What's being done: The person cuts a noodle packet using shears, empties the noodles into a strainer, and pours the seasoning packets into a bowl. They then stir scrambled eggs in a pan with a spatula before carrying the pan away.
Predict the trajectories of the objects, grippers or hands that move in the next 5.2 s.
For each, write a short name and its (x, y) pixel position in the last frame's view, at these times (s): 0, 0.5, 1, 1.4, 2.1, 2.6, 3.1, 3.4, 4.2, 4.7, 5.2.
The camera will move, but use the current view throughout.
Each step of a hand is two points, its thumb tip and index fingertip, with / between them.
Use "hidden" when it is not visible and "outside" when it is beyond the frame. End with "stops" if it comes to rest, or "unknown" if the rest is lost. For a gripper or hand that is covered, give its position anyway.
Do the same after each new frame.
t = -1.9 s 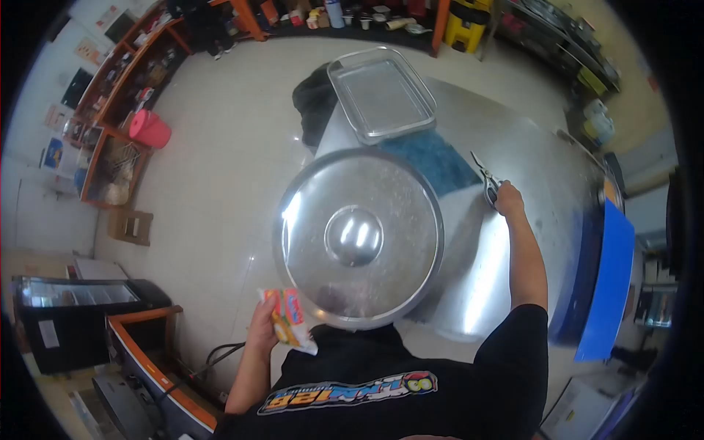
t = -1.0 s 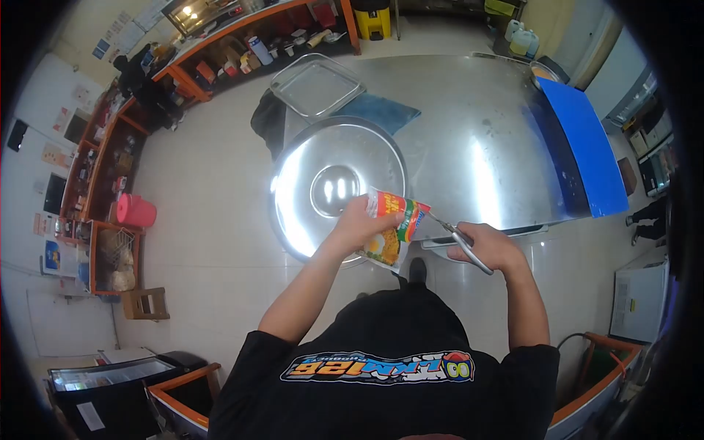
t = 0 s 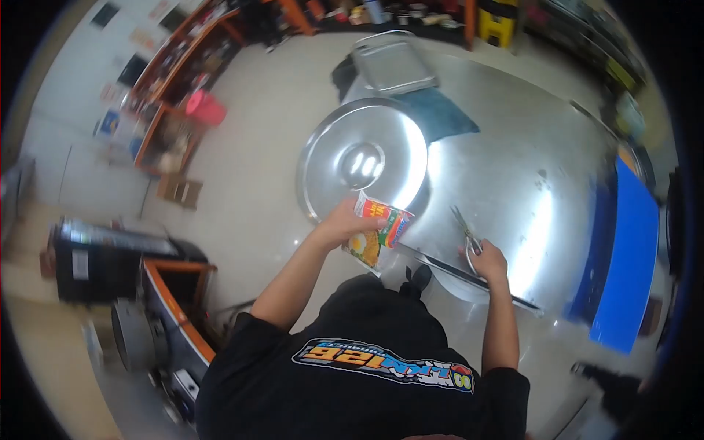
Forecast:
instant noodle packet: (377, 229) (295, 306) (270, 355) (275, 357) (258, 398) (238, 396) (249, 399) (257, 406) (262, 411) (256, 417) (266, 404)
metal kitchen shears: (468, 236) (374, 264) (439, 232) (335, 303) (226, 361) stops
left hand: (384, 223)/(382, 214) (296, 305)/(297, 291) (260, 350)/(264, 341) (265, 356)/(269, 350) (253, 398)/(254, 399) (238, 392)/(238, 396) (248, 397)/(256, 408) (255, 404)/(261, 403) (267, 415)/(266, 415) (256, 421)/(257, 418) (274, 418)/(266, 404)
right hand: (463, 253)/(480, 252) (372, 267)/(377, 252) (435, 233)/(457, 221) (388, 236)/(404, 227) (233, 368)/(224, 351) (227, 391)/(229, 397) (242, 400)/(244, 399) (254, 407)/(256, 404) (250, 416)/(249, 418) (249, 417)/(251, 417) (258, 409)/(263, 406)

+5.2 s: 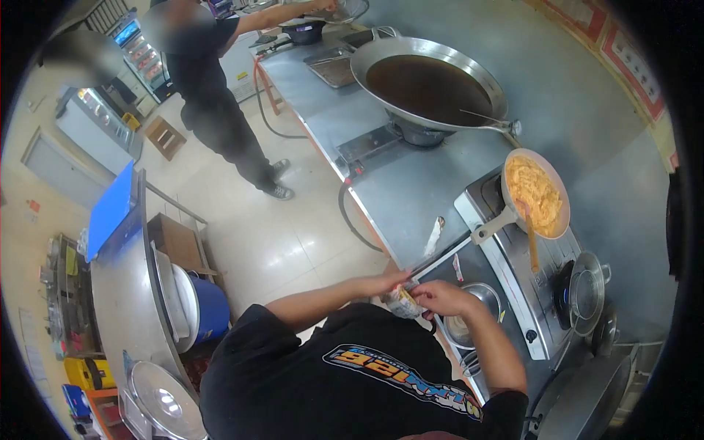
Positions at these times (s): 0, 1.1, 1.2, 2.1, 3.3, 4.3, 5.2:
instant noodle packet: (405, 301) (398, 306) (402, 307) (479, 339) (591, 269) (606, 292) (519, 368)
dry noodle block: hidden hidden hidden (486, 342) (608, 299) (581, 297) (581, 297)
silver foil seasoning sachet: hidden hidden hidden hidden (502, 373) (502, 373) (497, 399)
left hand: (410, 266)/(420, 293) (385, 317)/(403, 299) (391, 319)/(405, 304) (482, 355)/(496, 341) (586, 271)/(607, 262) (605, 301)/(621, 291) (516, 382)/(530, 356)
right hand: (418, 299)/(411, 299) (417, 302)/(415, 299) (424, 306)/(422, 302) (532, 379)/(535, 371) (613, 306)/(607, 312) (527, 397)/(525, 396) (496, 403)/(495, 405)

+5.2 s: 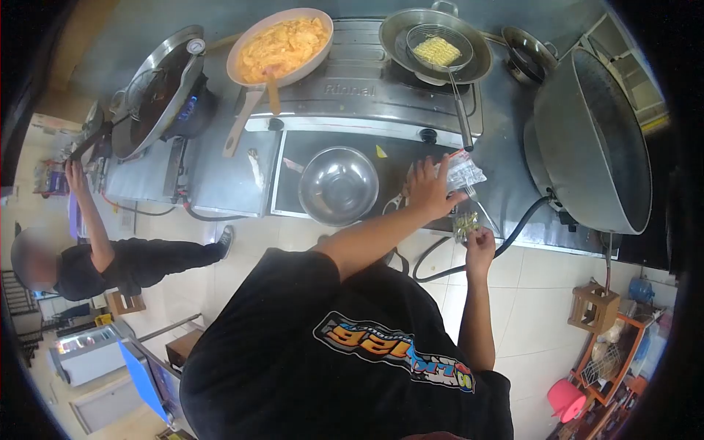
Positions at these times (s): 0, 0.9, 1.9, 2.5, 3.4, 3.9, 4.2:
metal kitchen shears: (396, 202) (406, 203) (432, 249) (450, 214) (475, 224) (472, 209) (469, 203)
silver foil seasoning sachet: (465, 224) hidden (322, 206) (390, 202) (426, 161) (425, 166) (434, 180)
left hand: (461, 192)/(443, 155) (341, 239)/(337, 239) (319, 219)/(315, 216) (384, 192)/(379, 190) (431, 175)/(435, 165) (436, 182)/(441, 172) (434, 175)/(443, 171)
right hand: (471, 228)/(473, 230) (409, 218)/(419, 203) (418, 257)/(424, 244) (416, 220)/(435, 184) (452, 243)/(467, 203) (453, 243)/(474, 215) (453, 245)/(479, 211)

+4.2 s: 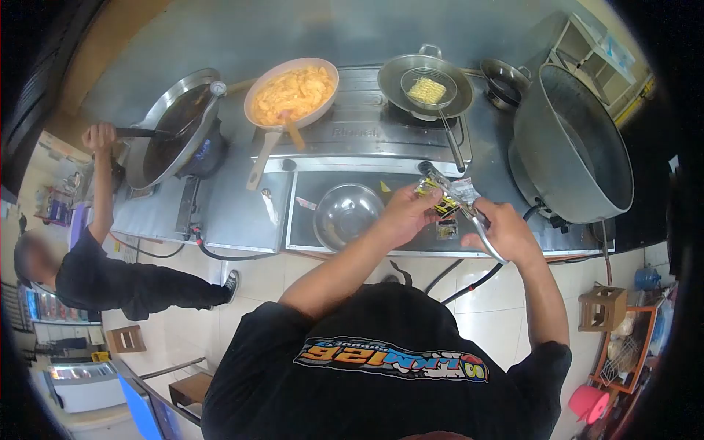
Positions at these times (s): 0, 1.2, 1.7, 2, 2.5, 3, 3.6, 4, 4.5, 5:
metal kitchen shears: (468, 212) (448, 230) (419, 223) (428, 232) stops
silver foil seasoning sachet: (437, 195) (425, 231) (339, 226) (354, 223) (355, 227) (359, 227) (357, 228) (386, 231) (422, 236) (457, 240)
left hand: (437, 190)/(443, 188) (429, 229)/(433, 230) (341, 228)/(339, 224) (347, 227)/(346, 223) (344, 226)/(345, 223) (348, 234)/(350, 231) (347, 229)/(347, 225) (352, 229)/(350, 230) (363, 228)/(361, 219) (469, 206)/(459, 182)
right hand: (460, 244)/(476, 216) (442, 249)/(456, 234) (425, 234)/(428, 223) (360, 220)/(357, 211) (359, 219)/(356, 214) (360, 217)/(357, 213) (360, 225)/(359, 221) (364, 227)/(366, 225) (372, 226)/(373, 224) (453, 259)/(448, 262)

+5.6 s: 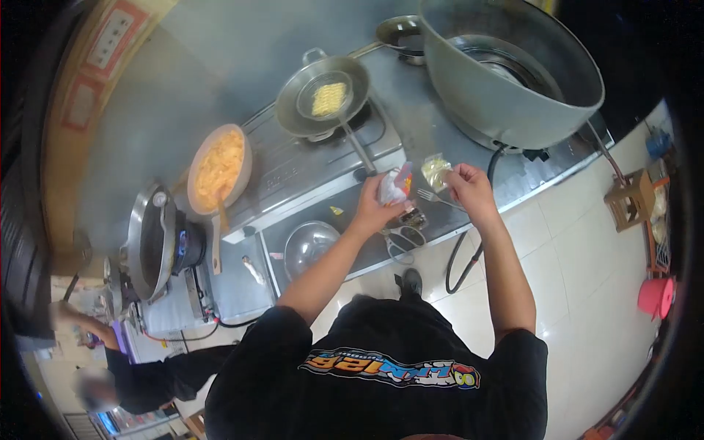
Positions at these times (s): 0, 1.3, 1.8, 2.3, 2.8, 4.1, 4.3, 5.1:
instant noodle packet: (395, 185) (344, 244) (352, 231) (381, 234) (381, 197) (374, 201) stops
metal kitchen shears: (398, 240) (398, 240) (398, 240) (398, 240) (398, 240) (398, 241) (420, 248) (413, 254)
clear oil and sauce sachet: (412, 218) (412, 218) (412, 218) (412, 218) (412, 218) (367, 265) (364, 256) (377, 241)
left hand: (406, 203)/(390, 177) (354, 263)/(329, 241) (362, 251)/(337, 229) (389, 260)/(371, 224) (389, 220)/(361, 194) (362, 290)/(364, 282) (359, 281)/(360, 275) (370, 265)/(369, 264)
right hand: (445, 173)/(448, 183) (398, 215)/(398, 208) (397, 201)/(397, 197) (374, 245)/(367, 241) (424, 219)/(434, 218) (417, 249)/(410, 230) (424, 272)/(423, 241) (408, 282)/(415, 247)

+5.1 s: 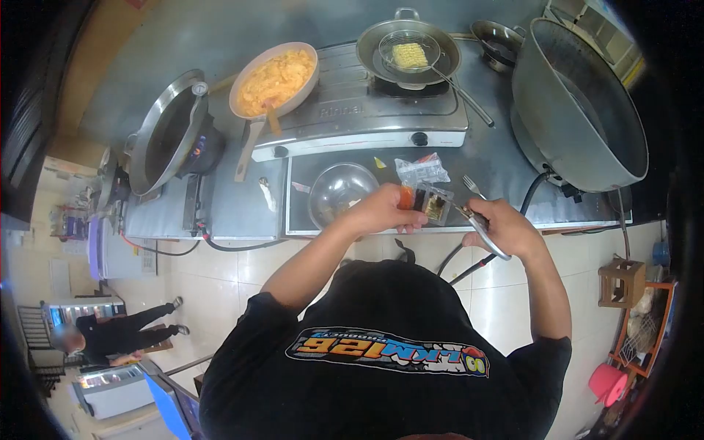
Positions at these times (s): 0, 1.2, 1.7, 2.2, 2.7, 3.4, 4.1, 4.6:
metal kitchen shears: (476, 222) (476, 210) (477, 208) (457, 205) (445, 204) stops
clear oil and sauce sachet: (426, 203) (441, 205) (448, 210) (409, 216) (359, 209) (367, 201) (368, 196) (371, 187)
left hand: (425, 220)/(421, 219) (435, 222)/(436, 213) (443, 226)/(440, 215) (403, 227)/(389, 226) (358, 214)/(360, 217) (346, 203)/(355, 210) (368, 213)/(369, 213) (360, 234)/(360, 247)
right hand: (460, 248)/(472, 219) (473, 254)/(491, 206) (473, 255)/(489, 210) (461, 230)/(465, 203) (367, 209)/(371, 209) (356, 201)/(361, 204) (345, 200)/(353, 213) (349, 193)/(358, 193)

